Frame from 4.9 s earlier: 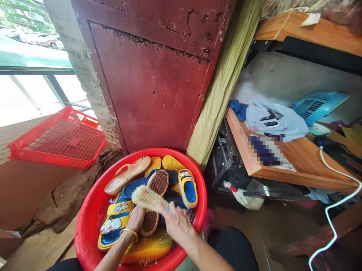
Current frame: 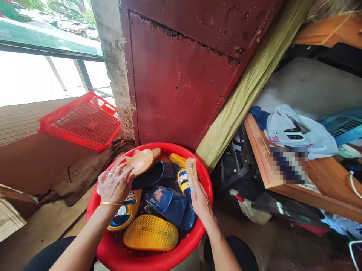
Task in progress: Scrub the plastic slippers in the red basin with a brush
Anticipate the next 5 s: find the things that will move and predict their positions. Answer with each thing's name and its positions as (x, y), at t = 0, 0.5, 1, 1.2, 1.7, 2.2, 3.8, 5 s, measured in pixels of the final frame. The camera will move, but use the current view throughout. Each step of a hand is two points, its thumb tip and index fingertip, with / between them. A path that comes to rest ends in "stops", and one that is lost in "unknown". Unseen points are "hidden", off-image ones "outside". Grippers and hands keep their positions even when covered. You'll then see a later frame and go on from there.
scrub brush: (192, 172) (193, 180) (192, 179) (205, 171) (198, 171) (179, 183) (183, 180) (170, 183)
tan flip-flop with brown tread: (128, 169) (132, 179) stops
navy blue slide slipper: (170, 206) (170, 206) (180, 203) (188, 195) (152, 185) (147, 196) (138, 209) (135, 207)
left hand: (134, 176)/(135, 170) (174, 217)/(169, 208) (176, 210)/(172, 213) (175, 203)/(176, 206) (167, 197)/(164, 201) (168, 193)/(162, 203) (162, 192)/(157, 192) (151, 182)/(160, 182)
right hand: (194, 191)/(195, 178) (194, 201)/(196, 183) (193, 198)/(193, 183) (201, 187)/(203, 175) (196, 189)/(197, 177) (185, 205)/(181, 191) (183, 197)/(181, 187) (176, 208)/(171, 193)

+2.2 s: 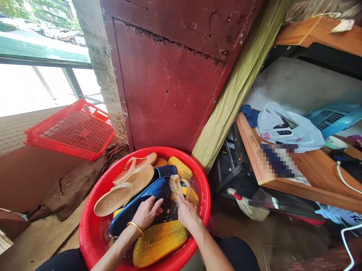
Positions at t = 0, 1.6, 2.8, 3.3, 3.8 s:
scrub brush: (176, 187) (180, 184) (167, 188) (173, 183) (171, 191)
navy blue slide slipper: (140, 204) (130, 219) (128, 216) (137, 211) (150, 202)
left hand: (164, 199)/(159, 209) (158, 198)/(154, 198) (147, 188)/(156, 188) unknown
right hand: (184, 210)/(179, 196) (181, 202)/(178, 191) (173, 213)/(169, 199) (178, 209)/(175, 195) (181, 214)/(176, 199)

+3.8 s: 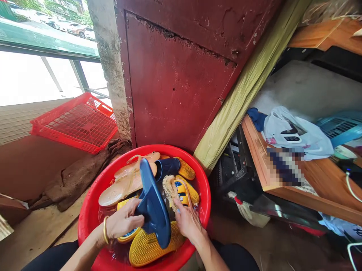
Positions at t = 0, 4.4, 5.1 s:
scrub brush: (171, 190) (169, 194) (154, 207)
navy blue slide slipper: (154, 203) (150, 192) (153, 188)
left hand: (145, 222)/(147, 225) (144, 200)/(147, 194) (149, 200)/(153, 192)
right hand: (181, 213)/(176, 198) (175, 230)/(172, 209) (166, 240)/(160, 219)

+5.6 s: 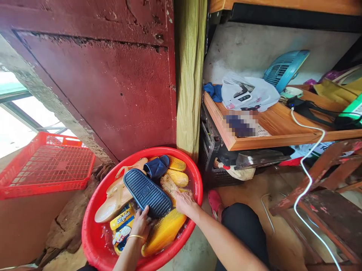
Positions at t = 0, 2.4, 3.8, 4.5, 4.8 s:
scrub brush: (170, 187) (171, 174) (170, 184) (171, 183) (175, 185)
navy blue slide slipper: (148, 193) (151, 204) (123, 183) (124, 187) (124, 187)
yellow cartoon slipper with blue insole: (181, 194) (181, 194) (181, 194) (167, 195) (163, 200)
left hand: (151, 207)/(147, 201) (144, 203)/(147, 204) (133, 203)/(133, 196) (149, 205)/(149, 201) (158, 205)/(155, 197)
right hand: (179, 201)/(174, 191) (182, 190)/(176, 182) (183, 209)/(175, 188) (174, 202)/(177, 184) (168, 204)/(171, 194)

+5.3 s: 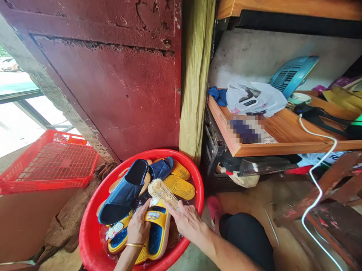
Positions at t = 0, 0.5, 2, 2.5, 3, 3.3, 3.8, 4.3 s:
scrub brush: (162, 193) (165, 203) (167, 182) (173, 183) (170, 189) (156, 207) (161, 239) (168, 213)
yellow cartoon slipper with blue insole: (157, 228) (156, 235) hidden (148, 219) (149, 217) (146, 221) (146, 216) (153, 220)
left hand: (148, 216)/(152, 202) (155, 217)/(158, 206) unknown
right hand: (179, 216)/(166, 204) (179, 222)/(173, 219) (176, 206)/(169, 197) (182, 202)/(177, 192) (178, 205)/(172, 194) (174, 231)/(164, 214) (186, 256)/(174, 253) (172, 225)/(170, 220)

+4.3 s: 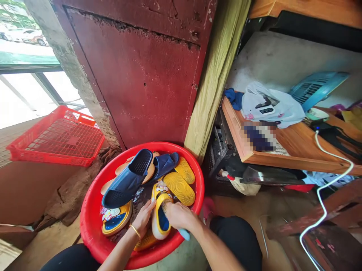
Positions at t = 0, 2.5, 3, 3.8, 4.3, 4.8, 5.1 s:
scrub brush: (167, 205) (117, 239) (183, 175) (181, 178) (177, 181) (177, 177) (166, 182)
yellow cartoon slipper with blue insole: (161, 210) hidden (136, 188) (106, 187) stops
small yellow slipper with teal insole: (179, 188) (179, 188) (179, 188) (173, 189) (156, 201) (157, 194) (155, 195)
right hand: (171, 218)/(168, 213) (157, 229)/(144, 220) (184, 198)/(187, 176) (175, 196)/(184, 180) (174, 202)/(178, 184) (180, 196)/(177, 182) (179, 202)/(171, 190)

